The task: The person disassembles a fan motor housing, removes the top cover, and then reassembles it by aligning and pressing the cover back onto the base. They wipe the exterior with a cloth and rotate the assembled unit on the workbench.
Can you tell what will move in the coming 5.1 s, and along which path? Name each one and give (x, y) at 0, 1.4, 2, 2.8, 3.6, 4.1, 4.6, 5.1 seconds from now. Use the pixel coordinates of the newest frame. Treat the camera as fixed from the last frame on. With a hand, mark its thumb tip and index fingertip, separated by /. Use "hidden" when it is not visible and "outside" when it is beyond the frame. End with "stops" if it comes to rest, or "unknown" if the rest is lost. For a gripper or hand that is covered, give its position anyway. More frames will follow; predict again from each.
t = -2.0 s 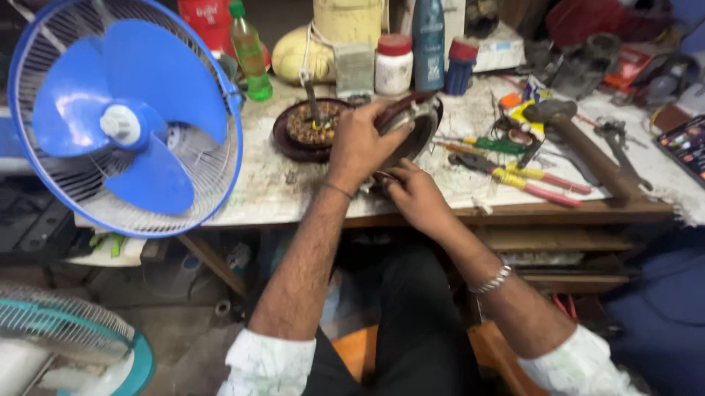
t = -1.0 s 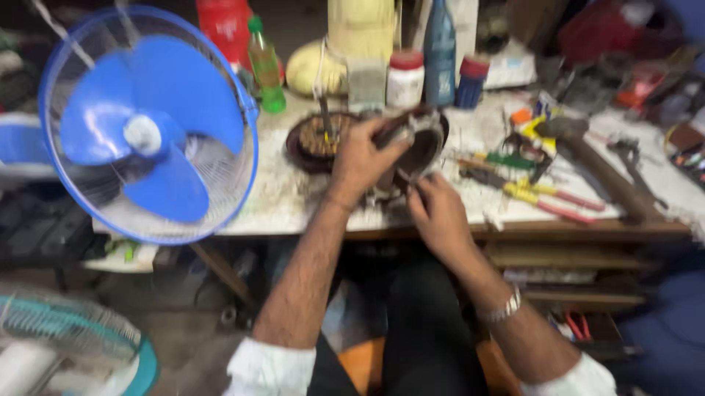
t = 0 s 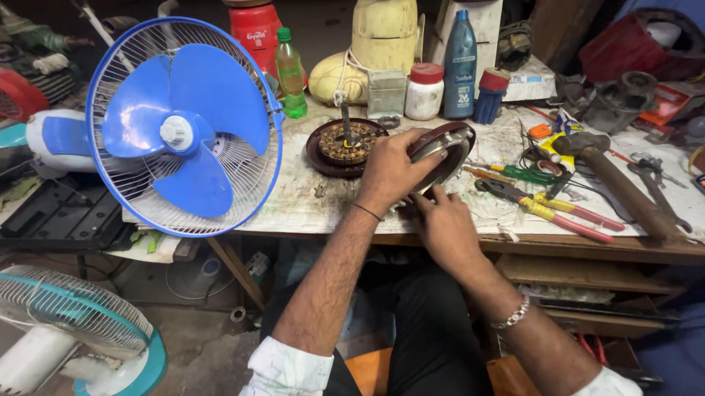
maroon fan motor cover with metal ring: (438, 160) (434, 158) (434, 160) (413, 166) stops
folded reddish-brown sandpaper: hidden hidden hidden (445, 187) (447, 188) (455, 166) (444, 174) (454, 185)
left hand: (440, 155)/(432, 135) (438, 151)/(429, 130) (437, 156)/(426, 136) (426, 146)/(412, 125) (422, 149)/(405, 131) (423, 160)/(434, 132) (427, 173)/(429, 143) (417, 152)/(427, 137)
right hand: (416, 214)/(414, 195) (426, 218)/(421, 200) (409, 208)/(403, 194) (455, 187)/(449, 175) (457, 189)/(456, 164) (470, 171)/(448, 172) (452, 180)/(438, 172) (471, 176)/(434, 169)

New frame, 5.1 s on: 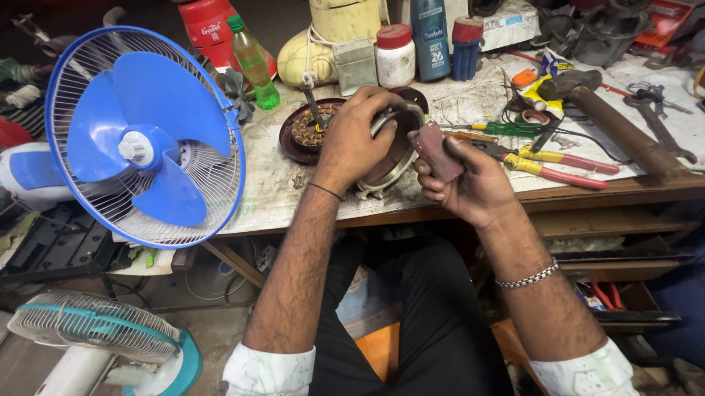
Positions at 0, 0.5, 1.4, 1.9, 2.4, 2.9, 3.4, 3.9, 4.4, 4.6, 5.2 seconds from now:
maroon fan motor cover with metal ring: (390, 141) (399, 136) (402, 135) (404, 137) (406, 137) (407, 132) (404, 132) (405, 132) (397, 138) (397, 138) (412, 127)
folded reddish-brown sandpaper: (437, 152) (389, 180) (391, 182) (392, 181) (392, 183) (404, 171) (400, 175) (395, 177) (394, 173) (399, 168) (397, 174)
left hand: (393, 124)/(400, 106) (405, 118)/(412, 104) (403, 116)/(410, 100) (407, 120)/(414, 104) (407, 124)/(416, 105) (399, 128)/(403, 113) (388, 132)/(396, 120) (386, 133)/(395, 121) (396, 132)/(391, 64) (409, 115)/(408, 84) (419, 120)/(419, 79)
right hand: (453, 140)/(416, 138) (388, 194)/(387, 174) (392, 195)/(393, 182) (395, 193)/(392, 182) (388, 193)/(387, 181) (401, 193)/(394, 174) (396, 187)/(394, 174) (392, 189)/(388, 177) (393, 189)/(391, 177) (405, 185)/(397, 168) (392, 182)/(386, 176)

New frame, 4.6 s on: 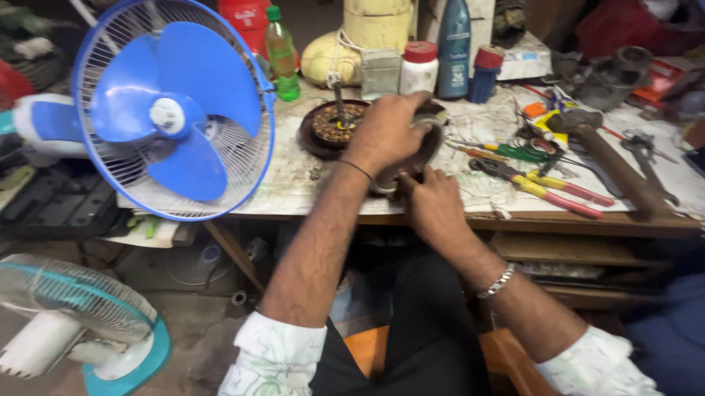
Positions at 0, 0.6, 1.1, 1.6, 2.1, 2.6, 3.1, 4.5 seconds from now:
maroon fan motor cover with metal ring: (410, 147) (428, 139) (425, 144) (419, 142) (418, 141) (415, 141) (409, 145) (413, 149)
folded reddish-brown sandpaper: (405, 177) (404, 182) (401, 185) (399, 185) (403, 183) (405, 180) (396, 193) (402, 179)
left hand: (426, 128)/(428, 99) (435, 133)/(440, 94) (433, 133)/(434, 99) (431, 125)/(428, 94) (429, 124)/(427, 93) (428, 124)/(423, 92) (401, 141)/(391, 109) (437, 130)/(411, 73)
right hand: (409, 193)/(403, 177) (399, 189)/(393, 182) (394, 196)/(393, 186) (398, 199)/(396, 186) (400, 197)/(398, 183) (399, 195)/(397, 181) (393, 201)/(392, 183) (404, 204)/(396, 180)

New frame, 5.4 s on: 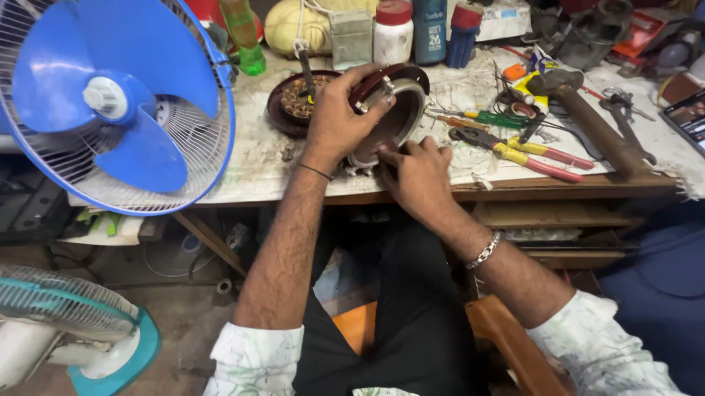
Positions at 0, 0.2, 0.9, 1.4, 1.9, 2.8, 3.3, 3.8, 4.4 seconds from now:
folded reddish-brown sandpaper: (387, 152) (371, 159) (383, 155) (374, 157) (378, 158) (392, 149) (386, 157) stops
left hand: (391, 101)/(380, 66) (392, 105)/(379, 73) (392, 101)/(381, 69) (386, 104)/(372, 76) (381, 106)/(365, 79) (387, 106)/(371, 72) (396, 107)/(379, 72) stops
right hand: (376, 171)/(377, 155) (369, 171)/(367, 158) (375, 174)/(373, 155) (368, 169)/(361, 157) (369, 172)/(362, 160) (381, 176)/(383, 155) (380, 170)/(379, 157) (378, 172)/(376, 160) (386, 177)/(380, 163)

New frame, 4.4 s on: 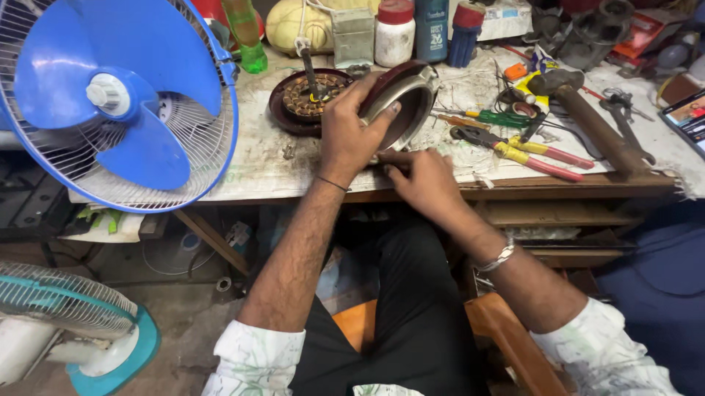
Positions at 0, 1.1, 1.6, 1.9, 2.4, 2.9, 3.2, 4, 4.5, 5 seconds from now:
maroon fan motor cover with metal ring: (397, 111) (382, 119) (403, 115) (402, 115) (400, 113) (389, 117) (385, 117) (383, 116) (386, 116) (377, 117)
folded reddish-brown sandpaper: (389, 157) (385, 158) (397, 152) (394, 155) (394, 153) (442, 148) (444, 144) (468, 136) stops
left hand: (392, 108)/(381, 76) (393, 103)/(372, 58) (407, 114)/(384, 84) (408, 113)/(383, 81) (402, 112)/(383, 88) (393, 106)/(371, 87) (384, 105)/(362, 90) (379, 103)/(360, 85) (390, 105)/(367, 89) (372, 101)/(352, 85)
right hand: (387, 176)/(381, 162) (382, 180)/(378, 157) (387, 173)/(386, 161) (386, 174)/(383, 158) (386, 173)/(384, 159) (462, 140)/(436, 143) (460, 137)/(434, 138) (486, 169)/(496, 158) (493, 305)/(499, 299) (496, 342)/(502, 338)

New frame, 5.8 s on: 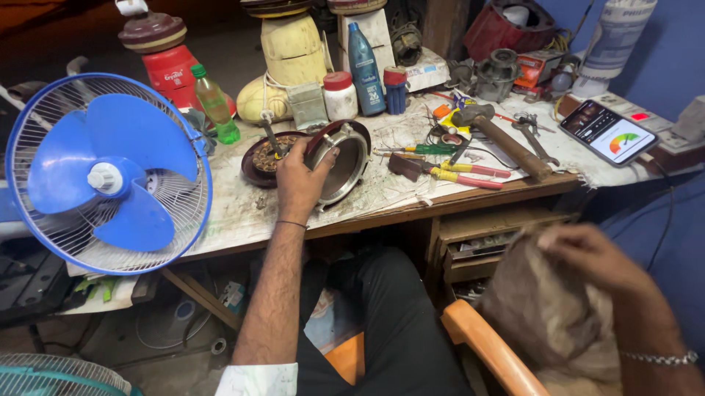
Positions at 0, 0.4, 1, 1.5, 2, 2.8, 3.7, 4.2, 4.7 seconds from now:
maroon fan motor cover with metal ring: (337, 163) (339, 159) (347, 153) (337, 154) (344, 154) (344, 157) (360, 150) (357, 154) (353, 154)
stained beige cloth: (551, 314) (435, 222) (418, 242) (402, 248) (376, 242) (378, 236) (379, 237) (395, 228) (387, 235)
left hand: (336, 153)/(319, 143) (339, 140)/(316, 129) (348, 141)/(329, 137) (330, 141)/(316, 132) (325, 137)/(326, 134) (328, 136)/(328, 136) (358, 132)/(354, 133) (352, 124)/(350, 130) (349, 127)/(347, 126)
right hand: (542, 245)/(531, 246) (432, 139)/(425, 141) (360, 211)/(345, 195) (348, 214)/(334, 197) (353, 177)/(342, 158) (375, 177)/(360, 154) (383, 156)/(376, 149) (381, 140)/(393, 138) (372, 139)/(391, 136)

